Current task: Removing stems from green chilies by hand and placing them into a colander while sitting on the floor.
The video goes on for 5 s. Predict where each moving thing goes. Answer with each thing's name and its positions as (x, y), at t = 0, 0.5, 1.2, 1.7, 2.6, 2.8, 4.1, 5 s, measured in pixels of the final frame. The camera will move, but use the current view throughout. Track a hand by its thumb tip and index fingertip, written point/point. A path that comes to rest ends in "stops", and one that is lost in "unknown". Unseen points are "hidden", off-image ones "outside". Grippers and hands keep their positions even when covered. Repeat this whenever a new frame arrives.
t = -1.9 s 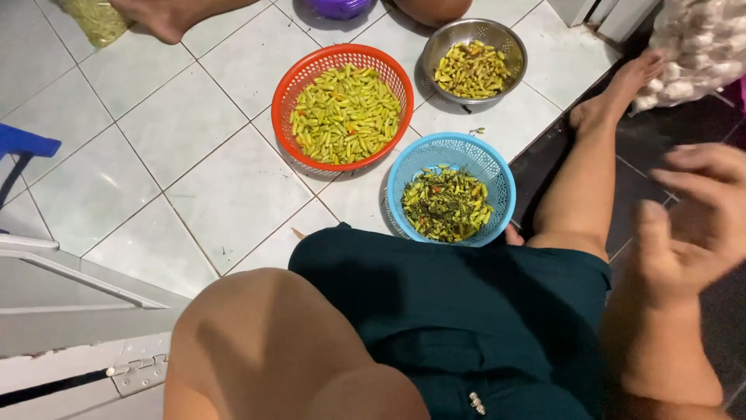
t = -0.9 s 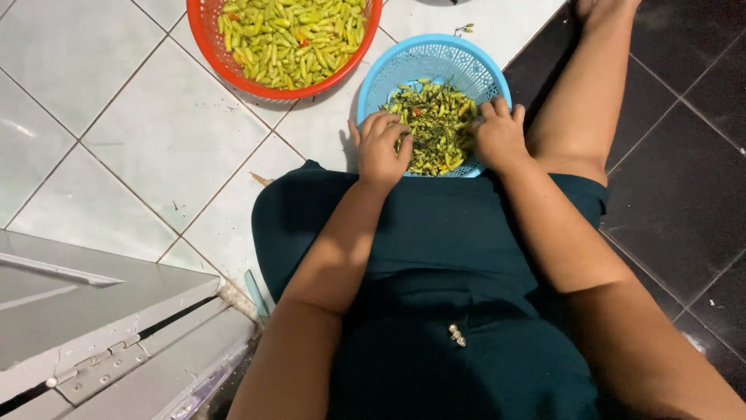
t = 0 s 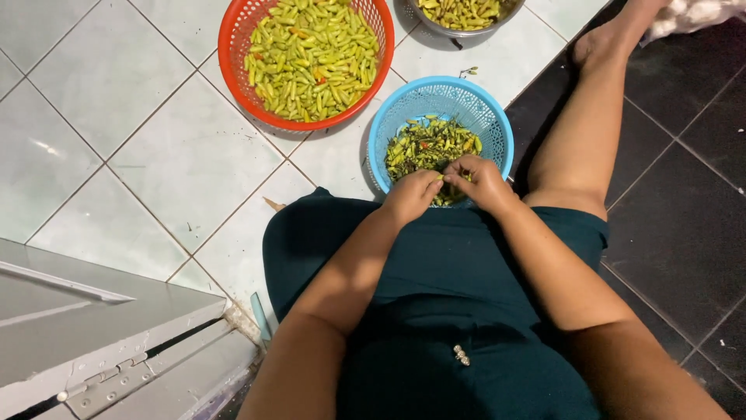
left hand: (438, 181)/(440, 180) (432, 178)/(432, 187) (412, 173)/(422, 168) (407, 175)/(417, 169) (407, 172)/(417, 165) (412, 172)/(422, 164) (427, 173)/(426, 183) (421, 170)/(425, 171)
right hand: (446, 179)/(451, 178) (442, 177)/(447, 177) (462, 200)/(465, 172) (451, 189)/(449, 175) (474, 151)/(476, 142) (469, 151)/(469, 133) (432, 163)/(445, 173) (444, 168)/(453, 174)

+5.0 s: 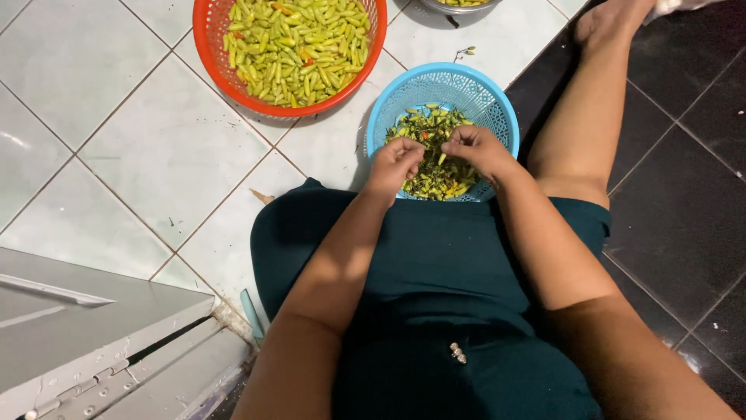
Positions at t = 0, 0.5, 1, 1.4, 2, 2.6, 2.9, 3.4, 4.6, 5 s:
left hand: (419, 151)/(423, 152) (429, 158)/(430, 163) (418, 152)/(425, 159) (414, 146)/(418, 154) (424, 154)/(426, 156) (426, 157)/(425, 152) (416, 151)/(417, 149) (405, 141)/(407, 144) (418, 150)/(419, 148) (416, 151)/(419, 156)
right hand: (444, 148)/(453, 154) (438, 149)/(441, 154) (460, 146)/(462, 138) (454, 152)/(455, 155) (453, 167)/(451, 161) (436, 148)/(440, 154) (450, 137)/(457, 128) (442, 149)/(452, 145) (431, 150)/(433, 151) (423, 145)/(431, 149)

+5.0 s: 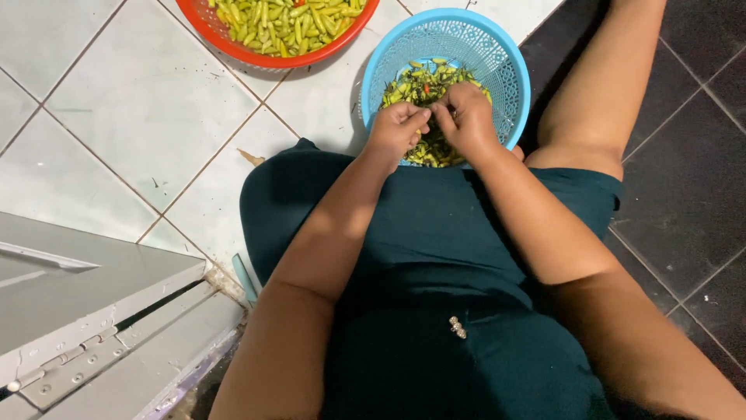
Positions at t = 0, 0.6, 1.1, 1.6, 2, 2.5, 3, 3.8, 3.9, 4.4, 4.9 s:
handful of green chilies: (416, 135) (401, 127) (408, 128) (414, 126) (410, 114) (405, 111) (401, 108) (406, 126) (406, 122) (416, 116) (414, 121)
slender green chili: hidden hidden (449, 92) (430, 107) (429, 105) hidden hidden hidden hidden hidden hidden
left hand: (424, 113)/(427, 118) (406, 108)/(412, 103) (419, 105)/(422, 104) (429, 112)/(427, 111) (425, 110)/(424, 107) (403, 99)/(401, 99) (422, 105)/(419, 104) (416, 106)/(412, 106) (412, 103)/(411, 102) (435, 118)/(433, 112) (434, 120)/(434, 123)
right hand: (433, 105)/(442, 110) (452, 82)/(439, 58) (453, 101)/(452, 90) (439, 108)/(438, 102) (443, 100)/(447, 105) (436, 126)/(440, 113) (437, 115)/(442, 107) (464, 101)/(462, 85) (456, 120)/(452, 99) (443, 105)/(452, 108) (465, 101)/(470, 89)

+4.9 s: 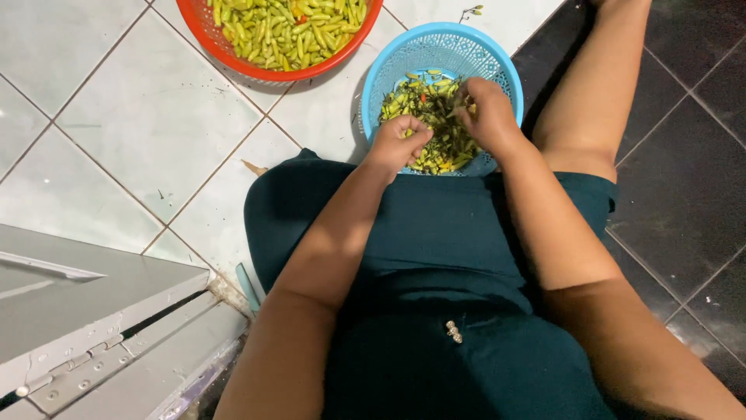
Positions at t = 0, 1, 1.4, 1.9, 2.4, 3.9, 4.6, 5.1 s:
handful of green chilies: (408, 133) (412, 129) (421, 137) (353, 70) hidden hidden hidden hidden
left hand: (427, 132)/(427, 134) (431, 123)/(427, 121) (433, 131)/(427, 130) (371, 66)/(364, 55) (368, 101)/(340, 88) (377, 114)/(351, 99) (419, 131)/(423, 118) (409, 120)/(406, 116)
right hand: (457, 113)/(461, 101) (435, 117)/(441, 122) (439, 121)/(446, 132) (462, 118)/(468, 115) (513, 102)/(529, 85) (454, 111)/(448, 96) (434, 125)/(439, 125) (417, 111)/(427, 117)

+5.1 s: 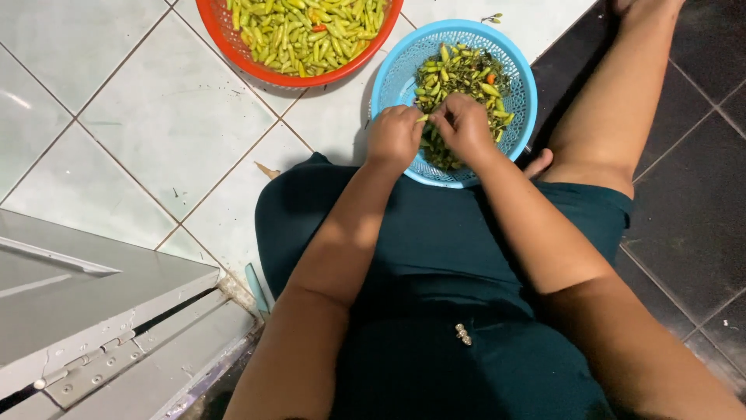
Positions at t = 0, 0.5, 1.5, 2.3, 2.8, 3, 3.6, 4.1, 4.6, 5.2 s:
pale green chili: (423, 118) (391, 99) hidden hidden hidden hidden hidden hidden hidden hidden
long green chili: hidden hidden (415, 123) (416, 115) (409, 110) (395, 118) hidden hidden hidden hidden
left hand: (423, 122)/(420, 118) (394, 105)/(393, 102) (407, 107)/(407, 105) (412, 107)/(414, 123) (401, 107)/(409, 118) (391, 102)/(405, 108) (426, 119)/(424, 120) (420, 104)/(427, 118) (405, 109)/(419, 114) (412, 105)/(419, 108)
right hand: (431, 113)/(442, 120) (421, 127)/(421, 122) (419, 125)/(423, 119) (425, 110)/(431, 114) (431, 116)/(439, 108) (430, 122)/(434, 116) (439, 115)/(442, 117) (438, 95)/(443, 105) (445, 107)/(452, 103) (469, 98)/(474, 92)

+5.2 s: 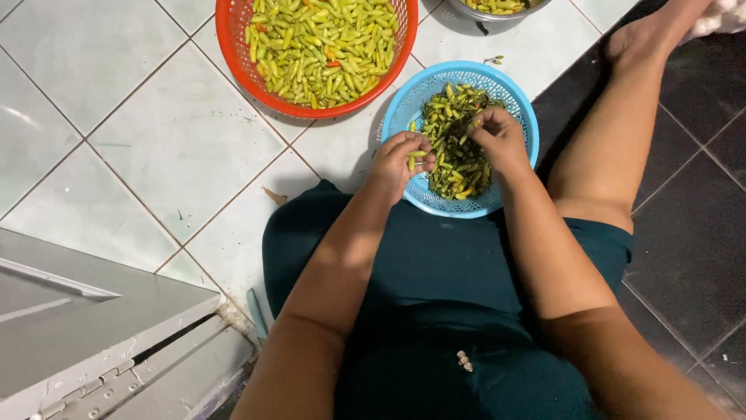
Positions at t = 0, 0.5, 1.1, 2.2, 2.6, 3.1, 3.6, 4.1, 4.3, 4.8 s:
handful of green chilies: (415, 157) (413, 154) (411, 158) (405, 155) (413, 168) (411, 152) (410, 152) (412, 163) (412, 155) (398, 153)
left hand: (417, 137)/(424, 139) (410, 131)/(425, 138) (417, 135)/(421, 138) (409, 131)/(413, 135) (427, 145)/(427, 144) (430, 149)/(428, 152) (409, 131)/(415, 137) (422, 138)/(425, 141) (431, 149)/(429, 151) (403, 131)/(406, 124)
right hand: (471, 131)/(476, 126) (447, 136)/(449, 121) (446, 146)/(447, 138) (442, 150)/(444, 148) (439, 148)/(441, 142) (433, 140)/(438, 146) (450, 164)/(453, 154) (448, 152)/(453, 149) (441, 156)/(448, 153) (433, 159)/(432, 149)

